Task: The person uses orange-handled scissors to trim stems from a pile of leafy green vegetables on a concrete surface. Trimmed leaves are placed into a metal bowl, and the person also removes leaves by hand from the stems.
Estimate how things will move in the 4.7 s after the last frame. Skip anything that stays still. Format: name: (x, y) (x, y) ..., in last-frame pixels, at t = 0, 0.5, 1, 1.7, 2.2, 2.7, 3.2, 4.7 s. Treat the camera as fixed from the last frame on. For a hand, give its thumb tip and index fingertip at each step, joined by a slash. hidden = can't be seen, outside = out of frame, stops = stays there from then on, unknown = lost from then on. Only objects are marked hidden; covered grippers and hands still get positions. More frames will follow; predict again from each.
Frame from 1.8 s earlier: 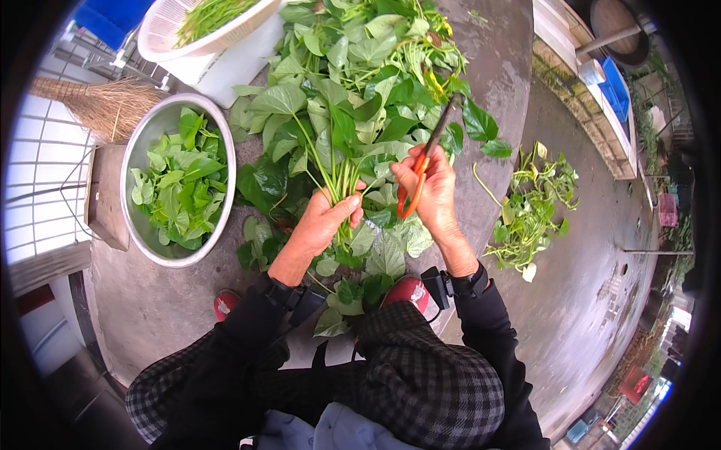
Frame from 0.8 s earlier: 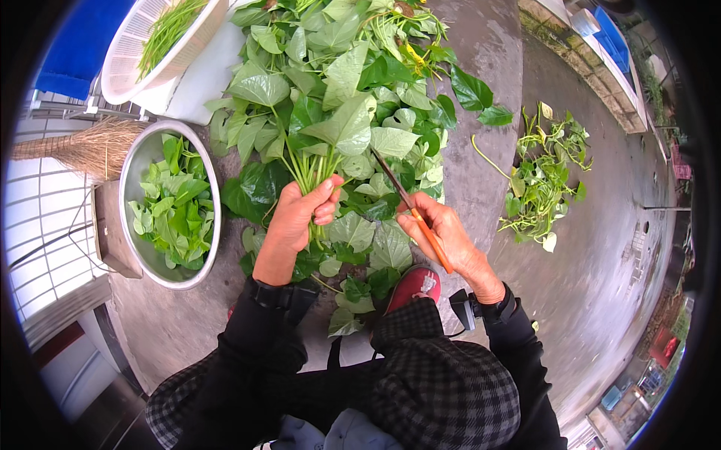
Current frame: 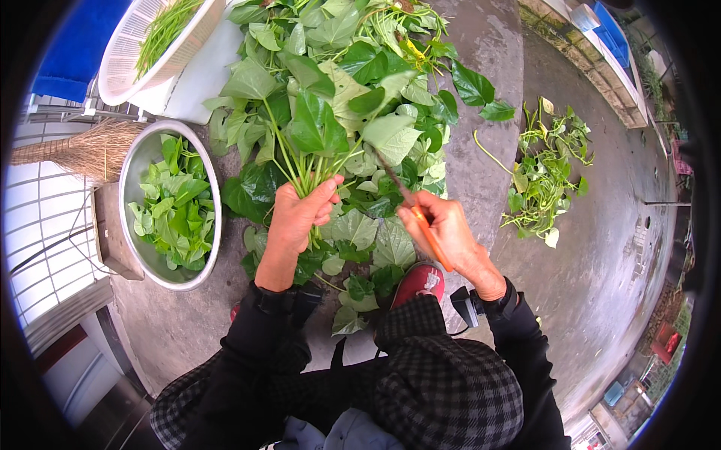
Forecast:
orange-handled scissors: (415, 209) (408, 191) (398, 220) (414, 199) (407, 198) (418, 198) (422, 182) (412, 189)
bunch of green stems: (308, 174) (306, 174) (303, 176) (311, 176) (320, 179) (316, 180) (322, 187) (337, 193)
left hand: (333, 181)/(340, 180) (330, 183)/(336, 181) (328, 183)/(332, 181) (332, 189)/(336, 185) (332, 198)/(335, 192) (327, 199)/(331, 195) (330, 206)/(333, 200) (332, 217)/(326, 212)
right hand: (401, 213)/(411, 212) (399, 196)/(414, 190) (390, 222)/(405, 216) (395, 205)/(403, 211) (396, 203)/(409, 207) (404, 203)/(412, 206) (403, 192)/(409, 196) (404, 197)/(418, 200)

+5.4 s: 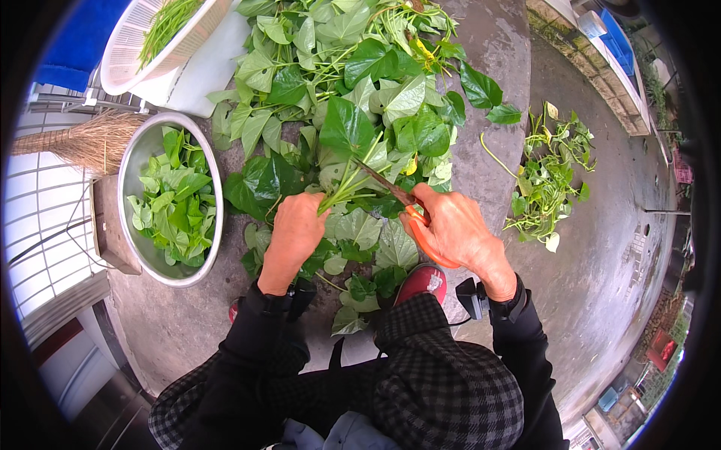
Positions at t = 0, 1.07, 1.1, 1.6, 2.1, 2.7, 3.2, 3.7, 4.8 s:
orange-handled scissors: (408, 208) (398, 223) (398, 223) (435, 189) (414, 216) (416, 227) (395, 217) (396, 212) (403, 213)
bunch of green stems: (339, 189) (321, 179) (321, 179) (316, 180) (309, 181) (311, 183) (312, 186) (314, 181) (308, 179)
left hand: (328, 211)/(321, 201) (334, 195)/(346, 193) (334, 195)/(345, 193) (332, 194)/(344, 187) (323, 198)/(333, 196) (326, 192)/(343, 189) (321, 182)/(347, 188) (321, 180)/(339, 186) (327, 185)/(328, 190)
right hand: (410, 215)/(424, 208) (388, 235)/(404, 240) (387, 235)/(404, 240) (421, 194)/(416, 207) (403, 224)/(406, 233) (403, 228)/(402, 234) (384, 226)/(397, 232) (387, 218)/(402, 230) (393, 227)/(401, 233)

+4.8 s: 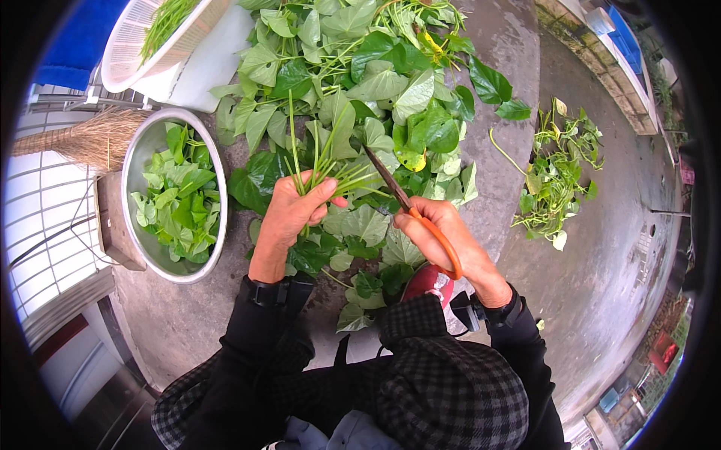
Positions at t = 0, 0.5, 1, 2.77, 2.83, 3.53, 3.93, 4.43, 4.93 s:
orange-handled scissors: (411, 210) (407, 228) (401, 221) (415, 207) (418, 202) (380, 277) (418, 222) (407, 176) (358, 231)
bunch of green stems: (314, 174) (311, 175) (315, 176) (317, 177) (316, 172) (118, 3) hidden hidden hidden
heap of loose cut leaves: hidden hidden hidden (377, 146) (377, 146) (377, 146) (377, 146) (370, 211) (322, 266)
left hand: (334, 181)/(334, 186) (334, 181)/(336, 189) (340, 186)/(340, 189) (326, 184)/(348, 192) (321, 176)/(346, 179) (132, 1)/(130, 5) (366, 143)/(362, 78) (352, 244)/(367, 220) (367, 95)/(360, 43)
right hand: (400, 225)/(409, 230) (392, 237)/(398, 245) (393, 231)/(409, 239) (397, 223)/(394, 223) (404, 210)/(400, 217) (378, 282)/(374, 272) (408, 226)/(406, 215) (408, 169)/(412, 164) (365, 255)/(354, 227)

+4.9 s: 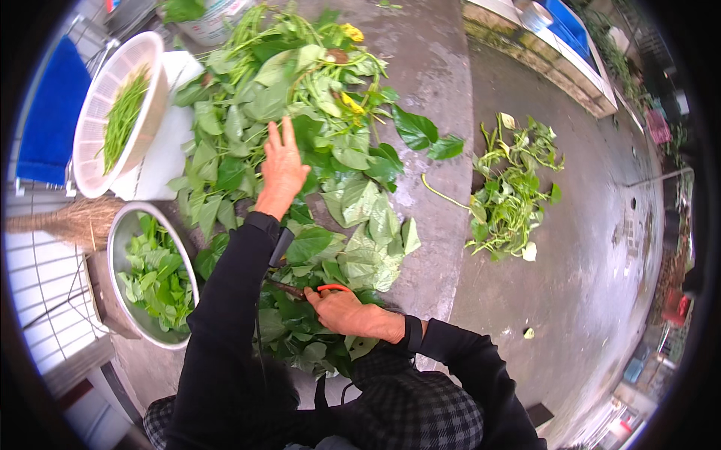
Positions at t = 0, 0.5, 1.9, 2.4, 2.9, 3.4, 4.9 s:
orange-handled scissors: (314, 292) (334, 310) stops
long leafy vine: hidden (289, 223) (184, 237) (187, 227) (189, 239) (203, 247) (194, 222)
left hand: (301, 167)/(285, 119) (265, 230)/(264, 186) (165, 196)/(154, 184) (161, 207)/(156, 205) (165, 223)/(172, 215) (182, 228)/(187, 220) (191, 215)/(185, 198)
right hand: (324, 312)/(310, 289) (333, 250)/(332, 246) (128, 146)/(132, 139) (151, 178)/(162, 149) (202, 181)/(209, 187) (198, 237)/(201, 231) (188, 209)/(190, 200)

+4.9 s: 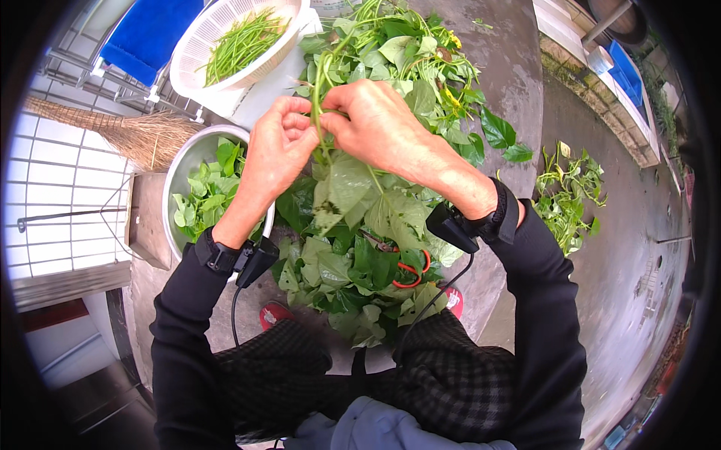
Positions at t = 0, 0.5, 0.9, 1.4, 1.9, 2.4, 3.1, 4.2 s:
long leafy vine: (324, 135) (318, 152) (315, 152) (326, 172) (322, 171) (333, 147) (334, 172) (349, 149)
left hand: (322, 129)/(316, 115) (297, 133)/(298, 126) (298, 130)/(297, 130) (315, 157)/(315, 159) (311, 141)/(311, 145) (321, 139)/(320, 132) (323, 139)/(318, 152) (359, 178)/(355, 171)
right hand: (331, 117)/(331, 113) (374, 137)/(378, 141) (356, 170)/(360, 185) (363, 150)/(351, 142) (389, 176)/(399, 171) (341, 166)/(343, 167) (372, 178)/(380, 172) (367, 167)/(378, 169)

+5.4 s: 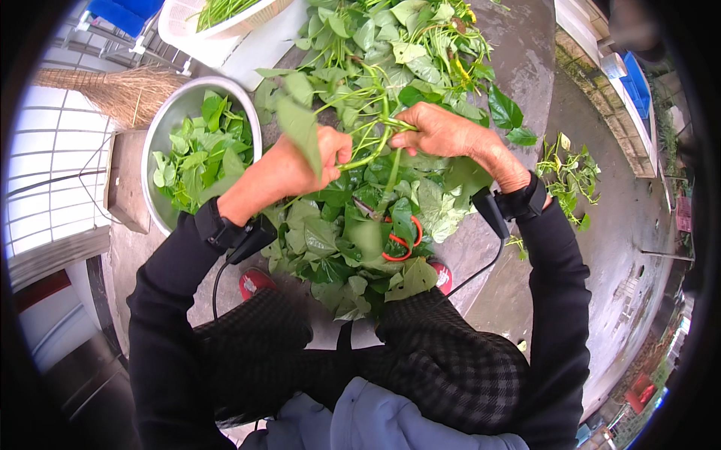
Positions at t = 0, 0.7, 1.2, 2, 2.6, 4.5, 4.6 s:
long leafy vine: (360, 146) (351, 137) (351, 128) (346, 115) (342, 109) (418, 95) (419, 98)
handful of plucked leaf stalks: (422, 146) (398, 169) (434, 150) (414, 154) (478, 253) stops
left hand: (333, 171)/(337, 159) (357, 121)/(350, 122) (358, 126)/(351, 132) (347, 115)/(355, 114) (337, 98)/(339, 98) (361, 155)/(368, 153) (363, 170)/(370, 171)
right hand: (394, 143)/(403, 143) (362, 161)/(365, 159) (411, 130)/(413, 135) (372, 138)/(369, 129) (448, 237)/(461, 237) (445, 71)/(434, 64) (439, 70)/(428, 70)

